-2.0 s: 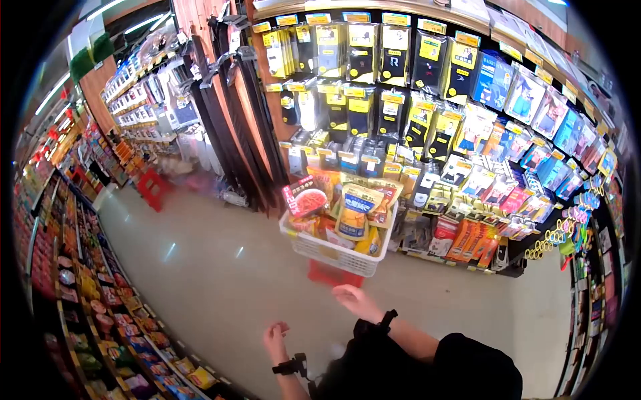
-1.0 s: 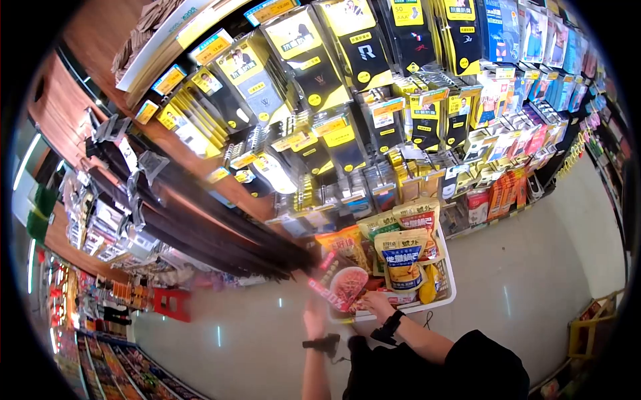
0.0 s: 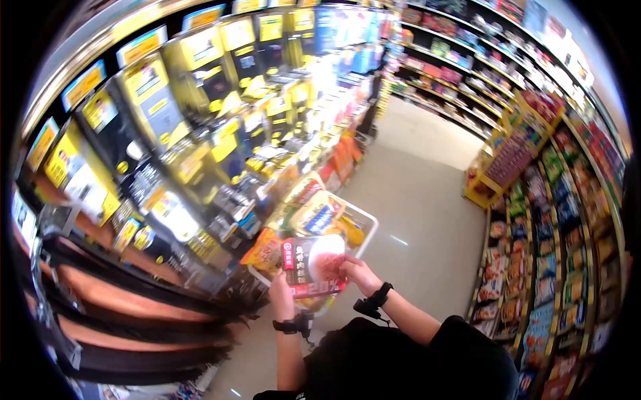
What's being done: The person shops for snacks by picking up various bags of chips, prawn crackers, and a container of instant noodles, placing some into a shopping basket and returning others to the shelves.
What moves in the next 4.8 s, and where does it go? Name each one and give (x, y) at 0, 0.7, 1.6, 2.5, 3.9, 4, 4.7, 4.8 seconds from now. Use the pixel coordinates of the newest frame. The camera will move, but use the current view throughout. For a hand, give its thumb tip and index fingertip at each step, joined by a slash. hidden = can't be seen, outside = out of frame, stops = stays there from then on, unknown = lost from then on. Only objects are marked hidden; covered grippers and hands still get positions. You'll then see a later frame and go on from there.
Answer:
red and black instant meal box: (314, 266) (463, 321) outside hidden hidden hidden hidden hidden
left hand: (280, 271)/(289, 269) (437, 306)/(436, 305) outside unknown
right hand: (342, 265)/(332, 261) (463, 325)/(459, 318) outside unknown

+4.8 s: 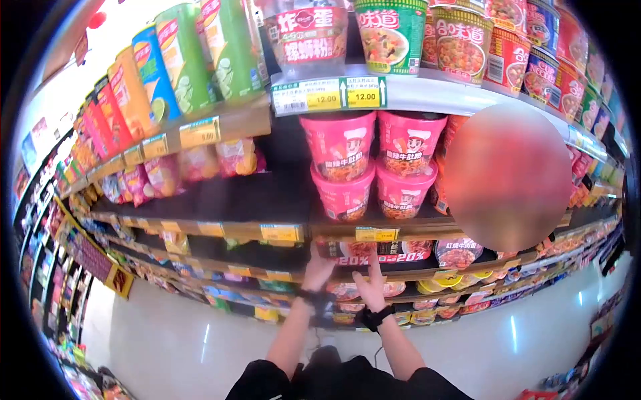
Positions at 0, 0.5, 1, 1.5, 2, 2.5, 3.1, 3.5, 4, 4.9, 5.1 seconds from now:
red and black instant meal box: (347, 253) (352, 245) (357, 237) hidden hidden hidden hidden hidden hidden hidden hidden
blue-label rice crisp pouch: hidden hidden outside outside outside outside outside outside outside outside (91, 381)
left hand: (334, 257)/(309, 238) (314, 339)/(316, 329) outside outside outside outside outside outside outside unknown
right hand: (358, 271)/(373, 246) (369, 324)/(368, 317) (305, 366)/(303, 359) (235, 388)/(236, 382) (240, 362)/(244, 360) (152, 374)/(155, 375) outside outside outside (97, 398)/(95, 394) (90, 377)/(89, 372)

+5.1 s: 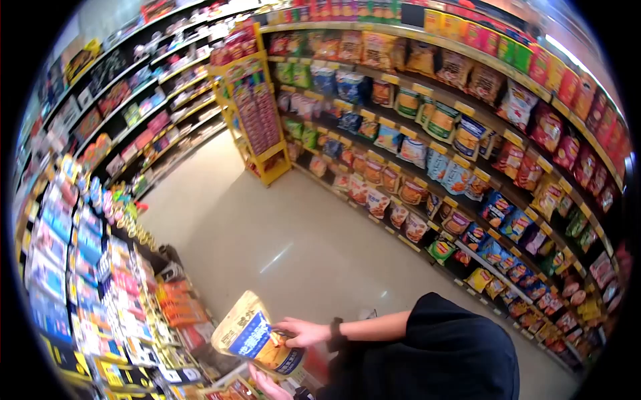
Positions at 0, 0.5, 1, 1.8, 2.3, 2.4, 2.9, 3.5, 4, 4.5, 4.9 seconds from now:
blue-label rice crisp pouch: (256, 338) (386, 225) (457, 205) (494, 161) (500, 157) (498, 157) (493, 163) (494, 157) stops
left hand: (253, 374)/(248, 357) (370, 243)/(364, 233) (441, 214)/(439, 203) (484, 162)/(485, 152) (493, 162)/(491, 145) (491, 163)/(490, 145) (484, 168)/(486, 155) (485, 155)/(487, 147) (470, 157)/(472, 157) (417, 191)/(417, 187) (352, 293)/(348, 286)
right hand: (287, 342)/(270, 324) (398, 253)/(398, 231) (459, 226)/(468, 216) (496, 174)/(502, 174) (503, 164)/(508, 159) (503, 162)/(507, 157) (497, 168)/(502, 163) (496, 166)/(502, 160) (502, 177)/(511, 168) (466, 195)/(466, 182) (405, 249)/(396, 246)

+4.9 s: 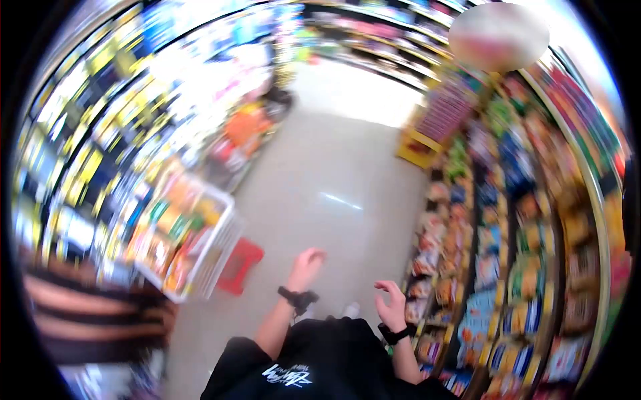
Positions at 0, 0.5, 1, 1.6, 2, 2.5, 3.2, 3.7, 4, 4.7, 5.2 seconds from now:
red-label rice crisp pouch: (184, 193) (184, 193) (184, 193) (184, 193) (182, 192) (178, 185) (261, 165) (398, 200) (435, 211) (500, 199) (522, 198)
left hand: (315, 255)/(321, 249) (231, 281)/(232, 275) (213, 265)/(216, 260) (186, 246)/(186, 242) (168, 200)/(173, 196) (167, 187)/(172, 183) (242, 167)/(249, 169) (396, 199)/(400, 195) (433, 209)/(440, 204) (494, 188)/(502, 188) (520, 191)/(529, 190)
right hand: (379, 293)/(378, 282) (280, 256)/(274, 251) (260, 209)/(256, 206) (218, 203)/(214, 197) (186, 192)/(190, 179) (184, 188)/(190, 184) (272, 166)/(275, 167) (407, 209)/(404, 214) (440, 222)/(437, 226) (501, 203)/(498, 209) (527, 202)/(526, 208)

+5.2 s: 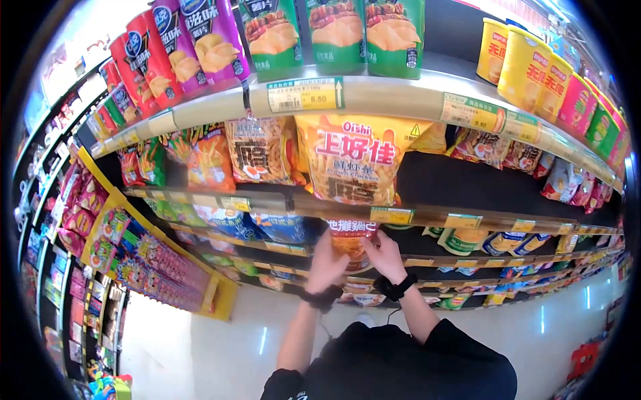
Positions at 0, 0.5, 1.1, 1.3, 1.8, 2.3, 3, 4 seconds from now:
red-label rice crisp pouch: (352, 241) (345, 235) (347, 232) stops
left hand: (345, 252)/(339, 225) (342, 246)/(328, 216) (337, 240)/(323, 216) (331, 258)/(322, 236) (289, 322)/(288, 312) outside outside outside
right hand: (364, 236)/(368, 233) (358, 226)/(362, 220) (354, 231)/(361, 221) (358, 241)/(371, 223) (339, 327)/(332, 322) (309, 357)/(303, 352) outside outside

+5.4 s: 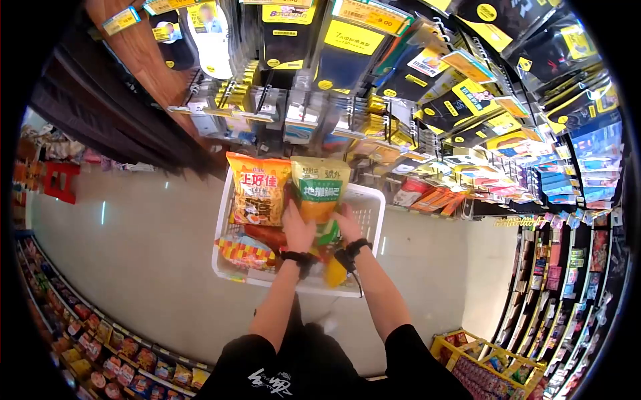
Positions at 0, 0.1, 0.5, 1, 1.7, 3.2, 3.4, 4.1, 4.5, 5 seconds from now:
green-label rice crisp pouch: (319, 194) (319, 194) (410, 237) outside outside outside stops
left hand: (307, 215)/(290, 197) (308, 214)/(293, 196) (398, 258)/(395, 241) outside/(423, 398) outside outside outside outside outside outside
right hand: (332, 208)/(342, 197) (330, 210)/(339, 198) (412, 272)/(421, 252) outside outside outside outside outside outside outside

